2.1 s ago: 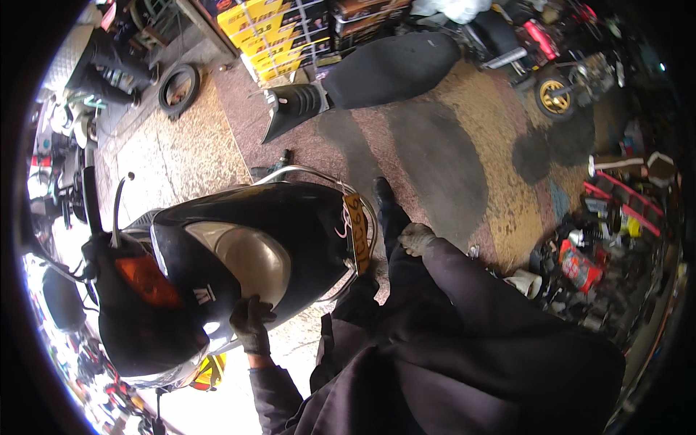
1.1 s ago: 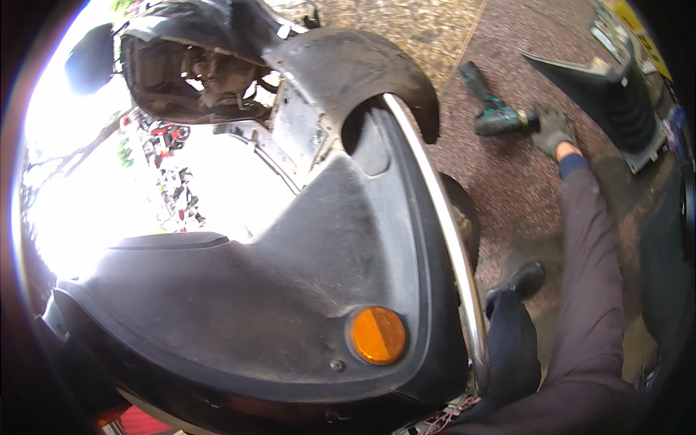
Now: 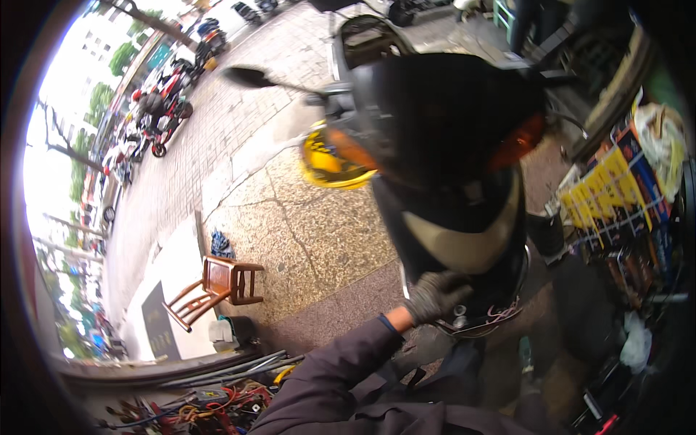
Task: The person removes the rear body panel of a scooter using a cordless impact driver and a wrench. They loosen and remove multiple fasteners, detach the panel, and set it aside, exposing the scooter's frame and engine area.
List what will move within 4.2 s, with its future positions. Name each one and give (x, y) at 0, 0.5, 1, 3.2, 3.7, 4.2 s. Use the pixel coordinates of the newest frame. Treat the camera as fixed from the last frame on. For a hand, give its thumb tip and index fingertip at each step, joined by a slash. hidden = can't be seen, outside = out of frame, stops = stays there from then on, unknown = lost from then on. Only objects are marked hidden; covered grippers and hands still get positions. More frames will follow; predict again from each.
teal cordless drill: (526, 355) (288, 327) (239, 251) (322, 118) stops
left hand: (467, 289)/(466, 282) (323, 352)/(333, 334) (251, 248)/(251, 245) (353, 110)/(357, 114) (349, 116)/(353, 116) (356, 119)/(358, 118)
right hand: (522, 378)/(528, 381) (348, 365)/(366, 352) (269, 265)/(272, 238) (328, 120)/(333, 124) stops

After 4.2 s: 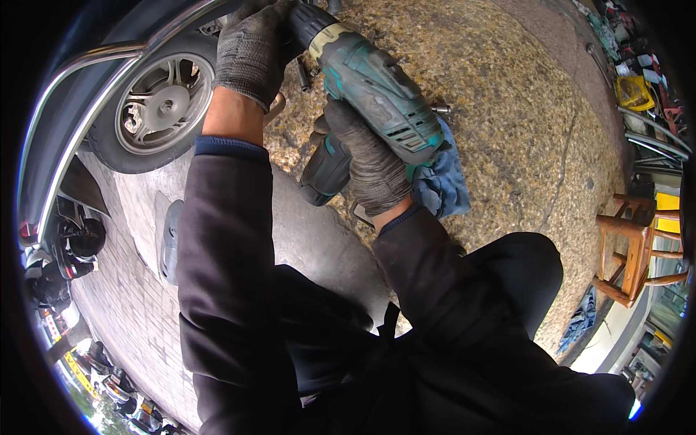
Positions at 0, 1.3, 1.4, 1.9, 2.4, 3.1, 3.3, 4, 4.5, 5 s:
teal cordless drill: (372, 100) (363, 106) (367, 112) (377, 124) (419, 136) (392, 133) (352, 145) (256, 177) (240, 229) (271, 219)
left hand: (289, 34)/(290, 1) (241, 6)/outside (238, 3)/outside (276, 10)/(274, 6) (302, 99)/(297, 101) (248, 67)/(257, 64) (124, 122)/(146, 103) (47, 216)/(60, 154) (47, 176)/(61, 147) (54, 184)/(61, 166)
right hand: (332, 114)/(335, 94) (319, 138)/(329, 102) (317, 144)/(325, 114) (342, 155)/(355, 118) (396, 141)/(398, 135) (369, 147)/(370, 140) (328, 168)/(328, 153) (255, 214)/(252, 174) (235, 245)/(241, 227) (261, 248)/(262, 227)

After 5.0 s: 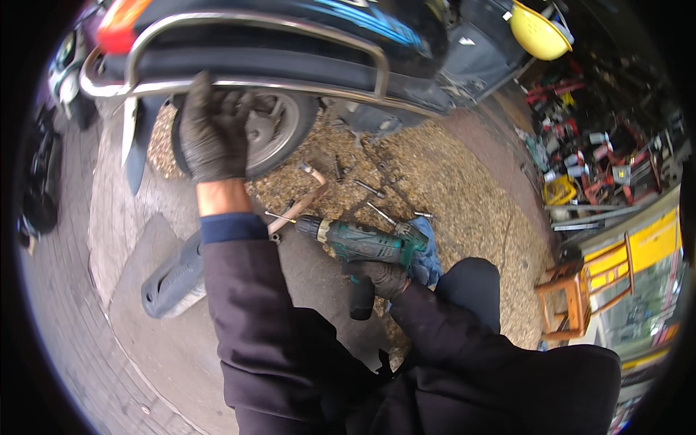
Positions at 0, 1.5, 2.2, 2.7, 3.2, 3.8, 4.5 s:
teal cordless drill: (364, 246) (409, 237) (485, 174) (493, 103) (493, 100) (490, 94) (474, 71)
left hand: (198, 81)/(209, 79) (379, 106)/(373, 102) (387, 128)/(372, 116) (372, 143)/(365, 133) (380, 140)/(370, 135) (377, 151)/(358, 130) (384, 139)/(378, 139)
right hand: (350, 268)/(346, 255) (403, 239)/(396, 239) (479, 176)/(471, 173) (486, 113)/(482, 110) (487, 110)/(483, 107) (492, 105)/(484, 103) (483, 85)/(478, 84)

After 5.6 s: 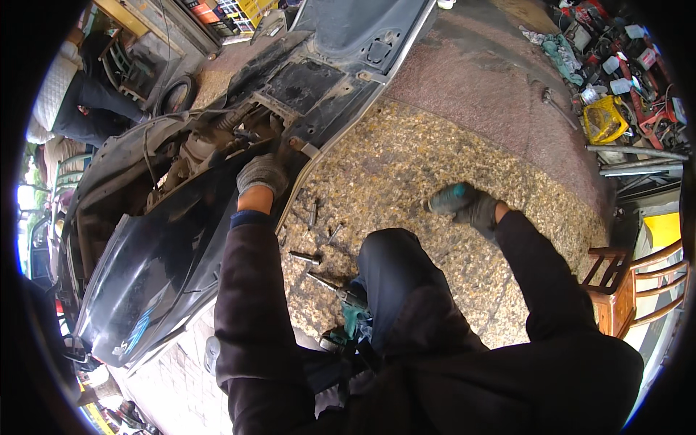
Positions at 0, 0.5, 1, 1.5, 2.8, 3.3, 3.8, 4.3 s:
teal cordless drill: (449, 200) (444, 235) (440, 235) (442, 236) (439, 233) (438, 233) (450, 229) (456, 236)
left hand: (280, 172)/(275, 168) (281, 173)/(275, 167) (280, 174)/(276, 166) (279, 171)/(275, 167) (280, 175)/(277, 171) (283, 147)/(278, 140) (299, 127)/(295, 125) (288, 119)/(284, 118)
right hand: (453, 222)/(439, 202) (449, 253)/(440, 240) (443, 254)/(441, 239) (445, 254)/(441, 240) (441, 250)/(443, 241) (443, 252)/(445, 241) (450, 247)/(444, 235) (452, 242)/(447, 241)

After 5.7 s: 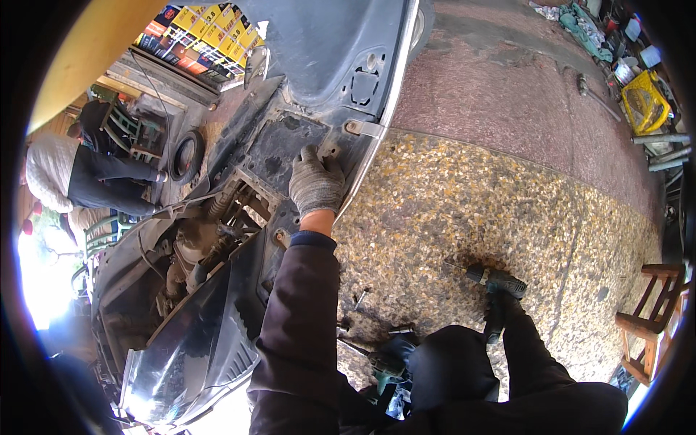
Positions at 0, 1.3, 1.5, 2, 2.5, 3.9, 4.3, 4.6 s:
teal cordless drill: (499, 285) (497, 285) (497, 286) hidden hidden (462, 173) (457, 172) (456, 172)
left hand: (327, 159)/(311, 151) (335, 163)/(317, 158) (358, 186)/(338, 159) (343, 182)/(330, 160) (370, 147)/(356, 116) (349, 137)/(344, 108) stops

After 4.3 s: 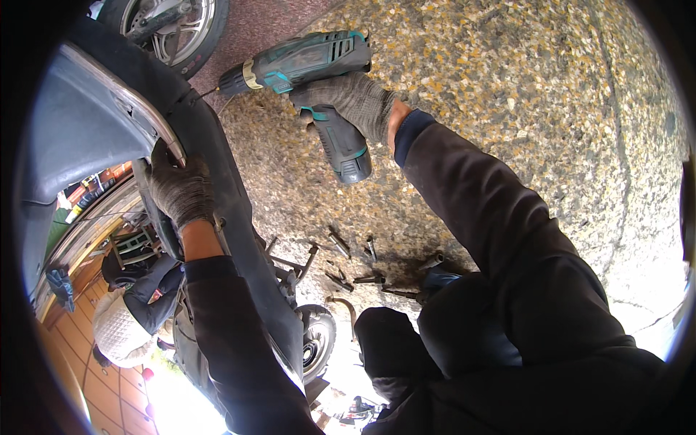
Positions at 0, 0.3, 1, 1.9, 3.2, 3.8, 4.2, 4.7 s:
teal cordless drill: (313, 70) (309, 72) (309, 74) (305, 77) (362, 87) stops
dark lower side skirt panel: (226, 183) (226, 183) (226, 183) (226, 183) (218, 139) (223, 137) (227, 134) (239, 113)
left hand: (190, 157)/(164, 141) (191, 157)/(166, 138) (189, 155)/(165, 136) (189, 155)/(165, 138) (198, 134)/(173, 133) (198, 148)/(170, 135) (199, 143)/(172, 134) (207, 134)/(162, 151)
right hand: (294, 100)/(288, 90) (293, 106)/(288, 94) (290, 116)/(284, 100) (291, 129)/(288, 108) (200, 88)/(201, 105) (205, 74)/(206, 90) (213, 72)/(218, 82) (215, 70)/(209, 86)

